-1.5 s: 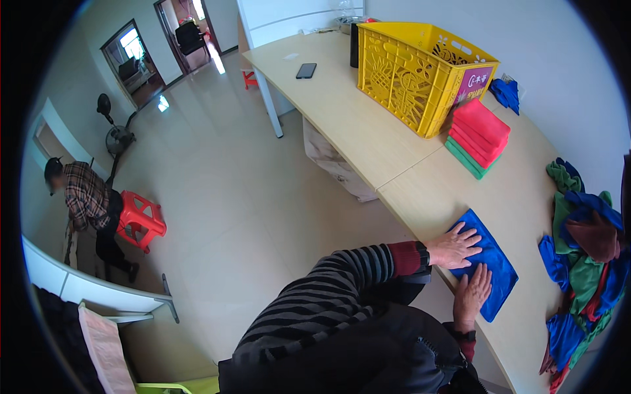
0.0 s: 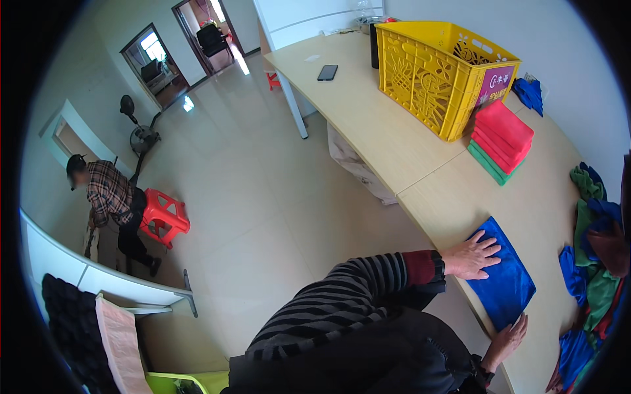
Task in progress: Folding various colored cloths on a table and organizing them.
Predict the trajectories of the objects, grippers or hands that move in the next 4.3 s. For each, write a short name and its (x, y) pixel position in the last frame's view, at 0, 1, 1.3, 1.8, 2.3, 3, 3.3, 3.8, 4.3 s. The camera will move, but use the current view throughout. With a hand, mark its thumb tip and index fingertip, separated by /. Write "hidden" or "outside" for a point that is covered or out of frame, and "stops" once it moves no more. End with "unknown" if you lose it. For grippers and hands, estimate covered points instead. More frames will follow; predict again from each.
left hand: (486, 277)/(499, 259) (483, 276)/(497, 258) (494, 288)/(509, 271) (484, 268)/(497, 252) (486, 244)/(499, 227) (493, 231)/(494, 222) (489, 225)/(488, 218) (494, 224)/(491, 219) unknown
right hand: (513, 326)/(525, 315) (492, 304)/(511, 291) (489, 303)/(511, 290) (490, 300)/(512, 289) (499, 306)/(519, 297) (505, 292)/(524, 285) (506, 292)/(524, 286) (528, 292)/(536, 285) (536, 293)/(539, 291)

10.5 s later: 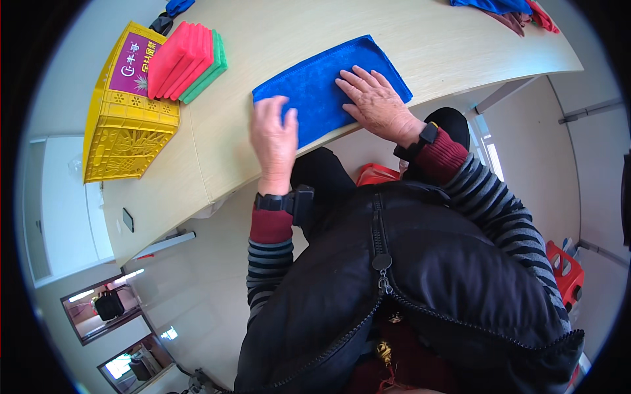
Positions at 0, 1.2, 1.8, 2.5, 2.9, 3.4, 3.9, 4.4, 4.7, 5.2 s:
blue cloth: (325, 94) (325, 94) (325, 94) (325, 94) (334, 90) (325, 90) outside (304, 66) (294, 79) (314, 85)
left hand: (284, 111)/(272, 97) (302, 77)/(294, 71) (267, 121)/(251, 124) (273, 93)/(263, 82) (298, 91)/(290, 82) (262, 119)/(254, 114) (152, 13)/(148, 14) (264, 146)/(263, 139) (263, 163)/(261, 158) (298, 86)/(292, 68)
right hand: (345, 106)/(338, 80) (340, 113)/(334, 84) (343, 115)/(334, 89) (356, 107)/(342, 88) (351, 71)/(337, 51) (375, 59)/(368, 57) outside (388, 85)/(370, 79) (388, 101)/(373, 94) (309, 94)/(304, 66)

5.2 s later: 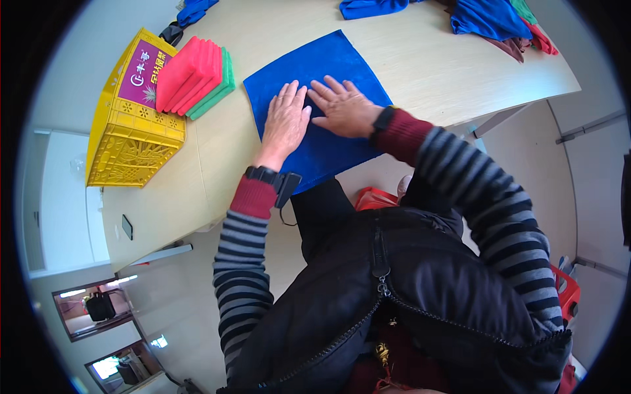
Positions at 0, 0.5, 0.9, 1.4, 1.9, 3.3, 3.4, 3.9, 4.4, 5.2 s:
blue cloth: (320, 111) (320, 111) (320, 111) (320, 111) (320, 111) (317, 118) (315, 119) (307, 127) (311, 111) (318, 122)
left hand: (305, 112)/(300, 93) (288, 117)/(269, 100) (292, 96)/(277, 80) (276, 90)/(260, 75) (277, 82)/(264, 70) (283, 191)/(287, 177) (280, 195)/(284, 183) (245, 163)/(245, 157) (255, 121)/(249, 115) (265, 155)/(248, 138)
right hand: (315, 121)/(312, 91) (356, 95)/(361, 68) (298, 103)/(299, 78) (315, 74)/(315, 50) (319, 58)/(324, 39) (388, 148)/(367, 126) (391, 146)/(371, 129) (366, 91)/(359, 89) (350, 67)/(354, 62) (383, 108)/(380, 89)

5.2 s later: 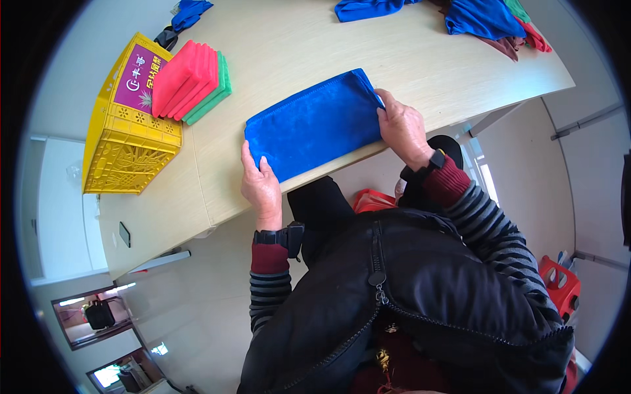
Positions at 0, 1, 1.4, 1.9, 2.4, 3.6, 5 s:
blue cloth: (315, 125) (325, 133) (325, 133) (325, 133) (325, 133) (327, 126) (328, 119)
left hand: (262, 159)/(245, 142) (300, 161)/(291, 139) (300, 162)/(292, 144) (309, 154)/(298, 135) (282, 148)/(260, 137) (292, 103)/(268, 77) (342, 125)/(327, 109)
right hand: (380, 109)/(377, 91) (318, 157)/(308, 135) (380, 124)/(372, 102) (351, 122)/(344, 98) (355, 110)/(362, 82) (328, 193)/(319, 156) (353, 185)/(341, 161)

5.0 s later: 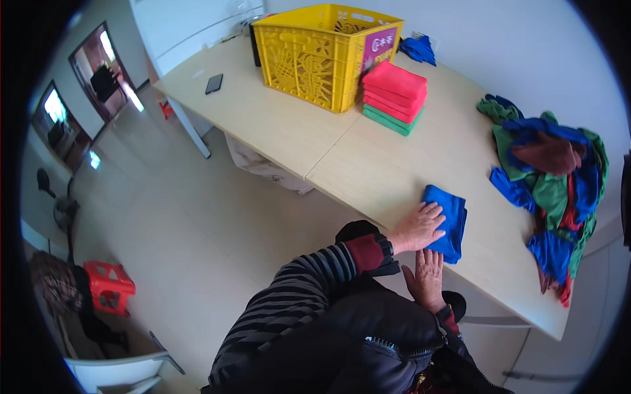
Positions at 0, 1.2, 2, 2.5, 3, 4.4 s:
blue cloth: (443, 223) (442, 224) (442, 222) (454, 226) (458, 229) (474, 227)
left hand: (442, 234)/(443, 217) (423, 247)/(431, 225) (440, 193)/(436, 189) (452, 197)/(450, 194) (453, 199)/(451, 191) (433, 240)/(444, 218)
right hand: (406, 269)/(418, 250) (450, 228)/(461, 214) (450, 246)/(455, 248) (451, 249)/(453, 253) (447, 252)/(454, 253) (447, 219)/(461, 210)

